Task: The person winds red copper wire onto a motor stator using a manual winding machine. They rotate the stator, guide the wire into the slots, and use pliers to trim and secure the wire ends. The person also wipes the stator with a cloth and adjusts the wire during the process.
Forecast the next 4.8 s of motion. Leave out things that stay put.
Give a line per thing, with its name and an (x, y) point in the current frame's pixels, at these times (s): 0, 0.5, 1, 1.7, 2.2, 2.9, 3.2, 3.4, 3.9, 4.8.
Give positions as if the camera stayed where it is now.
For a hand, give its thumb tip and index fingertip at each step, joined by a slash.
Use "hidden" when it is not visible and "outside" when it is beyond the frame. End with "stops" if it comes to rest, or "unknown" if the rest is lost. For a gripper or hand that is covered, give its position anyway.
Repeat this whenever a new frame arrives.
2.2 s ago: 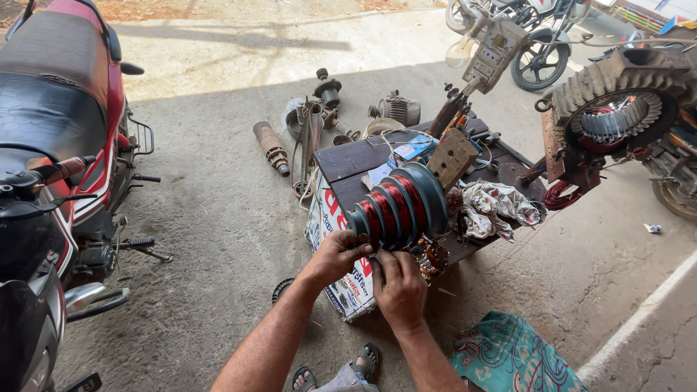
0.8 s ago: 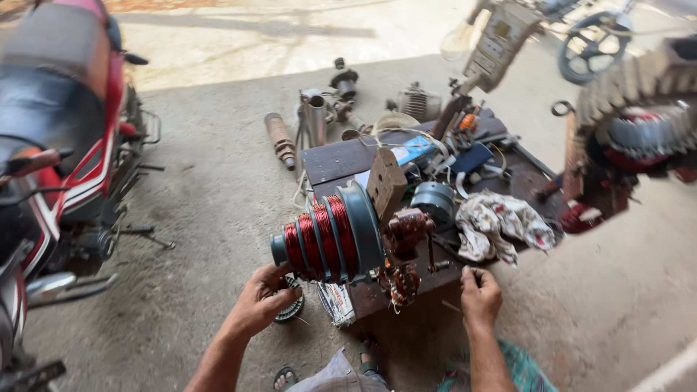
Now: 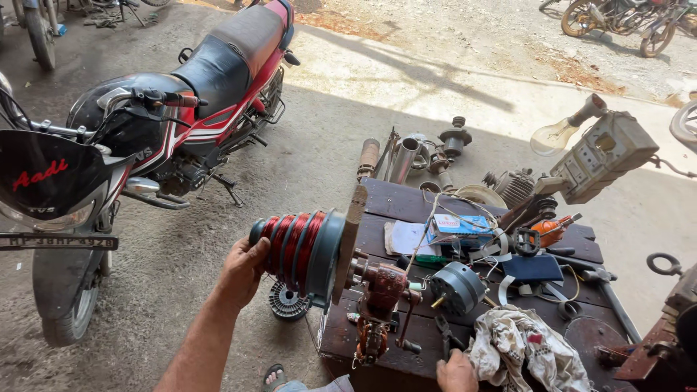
blue stepped winding former with red wire and wooden plate: (303, 250) (303, 252) (308, 252) (309, 246) (312, 245) (320, 252) (324, 253) (323, 257) (321, 253) (335, 269)
dark metal pliers: (449, 338) (516, 355) (524, 309) (467, 277) (411, 271) (414, 277) (413, 280) (413, 283) (415, 290) (406, 340)
small red copper wire coil: (269, 235) (270, 237) (272, 238) (272, 234) (275, 234) (285, 241) (287, 242) (286, 244) (285, 243) (302, 259)
left hand: (260, 240)/(278, 239) (266, 239)/(287, 233) (264, 301)/(266, 297) (370, 283)/(339, 256) (362, 265)/(355, 256) (370, 281)/(366, 270) (366, 282)/(367, 275) (367, 283)/(368, 277) (366, 283)/(365, 276) (383, 342)/(373, 300)
right hand: (435, 348)/(451, 338) (501, 356)/(496, 348) (501, 343)/(500, 315) (454, 329)/(438, 287) (436, 306)/(409, 265) (440, 313)/(407, 280) (444, 317)/(414, 292) (442, 318)/(419, 299) (439, 333)/(419, 294) (399, 378)/(410, 342)

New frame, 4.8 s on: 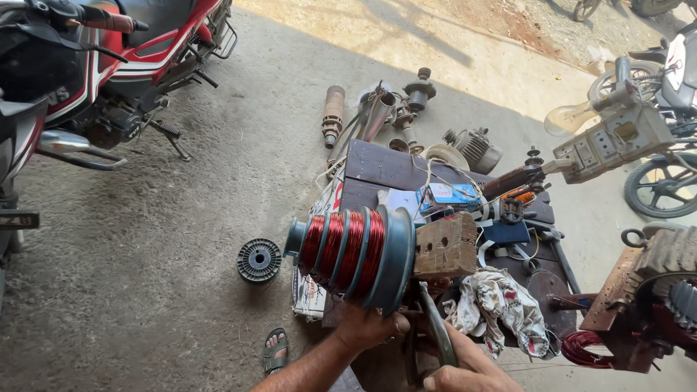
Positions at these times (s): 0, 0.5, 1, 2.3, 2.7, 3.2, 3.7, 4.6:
blue stepped winding former with red wire and wooden plate: (357, 255) (357, 253) (348, 250) (334, 252) (329, 248) (332, 246) (328, 246) (326, 242)
dark metal pliers: (436, 323) (420, 325) (431, 322) (420, 325) (384, 313) (416, 310) (385, 309) (399, 313)
small red copper wire coil: (313, 242) (315, 244) (305, 242) (291, 242) (287, 238) (289, 235) stops
left hand: (408, 325)/(395, 283) (390, 305)/(399, 286) (380, 304)/(386, 284) (362, 308)/(377, 286) (360, 303)/(372, 284) (360, 294)/(370, 267) (356, 295)/(370, 280) (356, 284)/(361, 264)
right hand: (440, 365)/(432, 321) (409, 366)/(411, 301) (429, 368)/(408, 331) (420, 375)/(410, 367) (369, 354)/(360, 298) (421, 364)/(406, 351) (371, 350)/(377, 287) (397, 359)/(384, 290)

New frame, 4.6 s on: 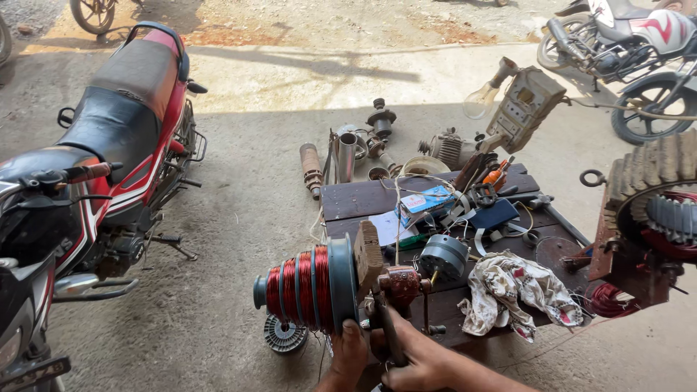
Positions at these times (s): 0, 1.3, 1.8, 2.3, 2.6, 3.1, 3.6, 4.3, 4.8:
dark metal pliers: (389, 330) (387, 324) (396, 319) (397, 317) (386, 328) (432, 301) (425, 277) (423, 275) (421, 259)
left hand: (348, 318)/(357, 297) (356, 312)/(363, 293) (355, 313)/(359, 289) (348, 311)/(352, 286) (346, 312)/(349, 285) (350, 330)/(336, 298) (264, 330)/(254, 306) (272, 301)/(290, 288) (276, 293)/(297, 277)
right hand: (395, 374)/(372, 313) (388, 364)/(368, 307) (407, 364)/(390, 348) (410, 369)/(391, 344) (384, 366)/(367, 310) (462, 356)/(412, 302) (472, 312)/(414, 271) (461, 299)/(413, 279) (439, 264)/(418, 240)

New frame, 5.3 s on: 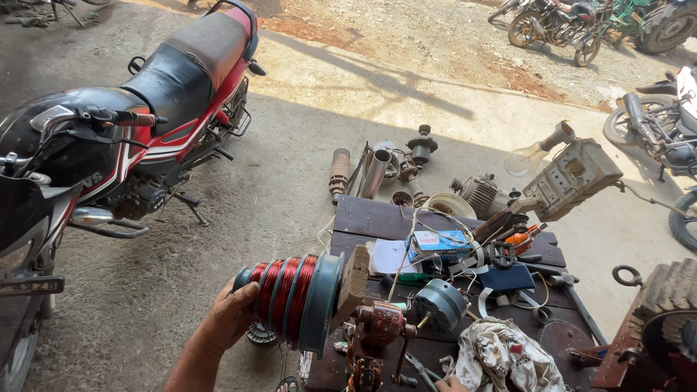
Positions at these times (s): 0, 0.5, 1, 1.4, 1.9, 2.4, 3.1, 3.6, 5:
blue stepped winding former with red wire and wooden plate: (296, 297) (295, 296) (296, 297) (295, 299) (293, 299) (293, 299) (297, 297) (301, 296) (314, 314)
small red copper wire coil: (258, 283) (257, 281) (260, 280) (258, 282) (258, 284) (259, 285) (261, 281) (265, 283) (274, 306)
left hand: (252, 283)/(275, 274) (251, 279)/(274, 271) (254, 276)/(281, 276) (256, 279)/(284, 277) (256, 285)/(281, 282) (257, 288)/(282, 283) (259, 276)/(284, 275) (258, 270)/(284, 264) (255, 287)/(278, 295)
right hand: (430, 370)/(433, 361) (420, 315)/(414, 306) (354, 297)/(347, 293) (366, 305)/(366, 288) (360, 306)/(355, 296) (367, 320)/(371, 300) (359, 300)/(356, 291) (359, 294)/(365, 287) outside

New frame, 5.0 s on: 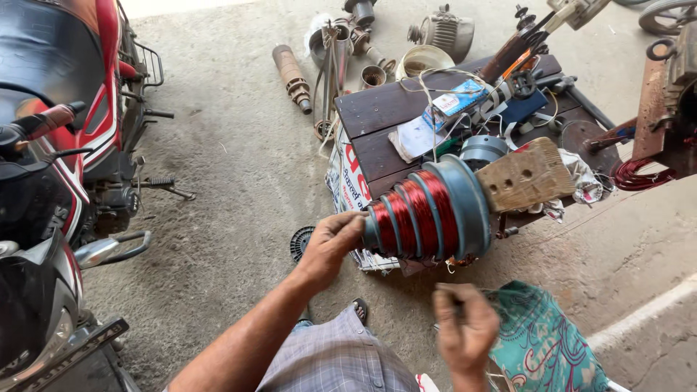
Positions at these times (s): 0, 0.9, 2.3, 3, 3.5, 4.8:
small red copper wire coil: (383, 228) (389, 225) (372, 242) (361, 248) (354, 246) (340, 247)
left hand: (359, 221)/(375, 217) (377, 207)/(376, 193) (357, 245)/(368, 220) (352, 232)/(374, 217) (357, 234)/(370, 215) (352, 226)/(347, 219)
right hand: (444, 290)/(444, 285) (393, 260)/(407, 257) (381, 267)/(395, 264) (366, 274)/(381, 263) (348, 272)/(358, 264) (321, 283)/(347, 257)

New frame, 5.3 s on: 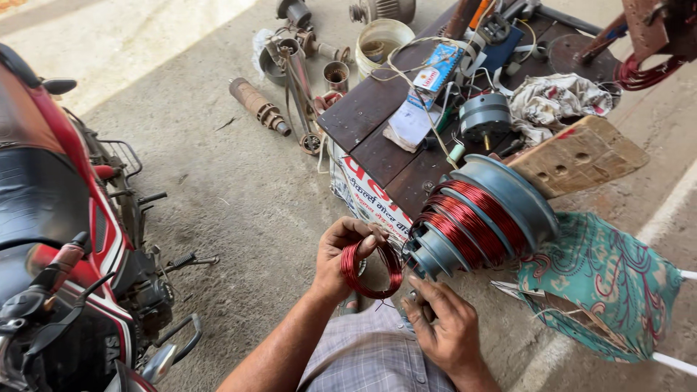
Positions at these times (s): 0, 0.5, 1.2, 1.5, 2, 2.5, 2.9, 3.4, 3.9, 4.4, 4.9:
small red copper wire coil: (371, 268) (370, 271) (364, 269) (356, 268) (352, 278) (345, 278) (347, 270) (360, 272) (352, 276) (350, 268) (357, 266)
left hand: (372, 242)/(365, 235) (376, 245)/(372, 237) (370, 230)/(367, 246) (354, 223)/(360, 241) (346, 240)/(357, 252) (328, 240)/(365, 251) (356, 238)/(371, 234) (379, 256)/(364, 235) (352, 241)/(350, 249) (334, 223)/(352, 237) (339, 223)/(358, 237)
right hand: (406, 303)/(412, 278) (399, 311)/(403, 293) (403, 285)/(406, 258) (405, 284)/(411, 275) (390, 309)/(393, 295) (380, 285)/(377, 252) (389, 277)/(390, 266) (406, 259)/(411, 255) (453, 224)/(450, 208) (512, 269)/(513, 254) (370, 286)/(373, 273)

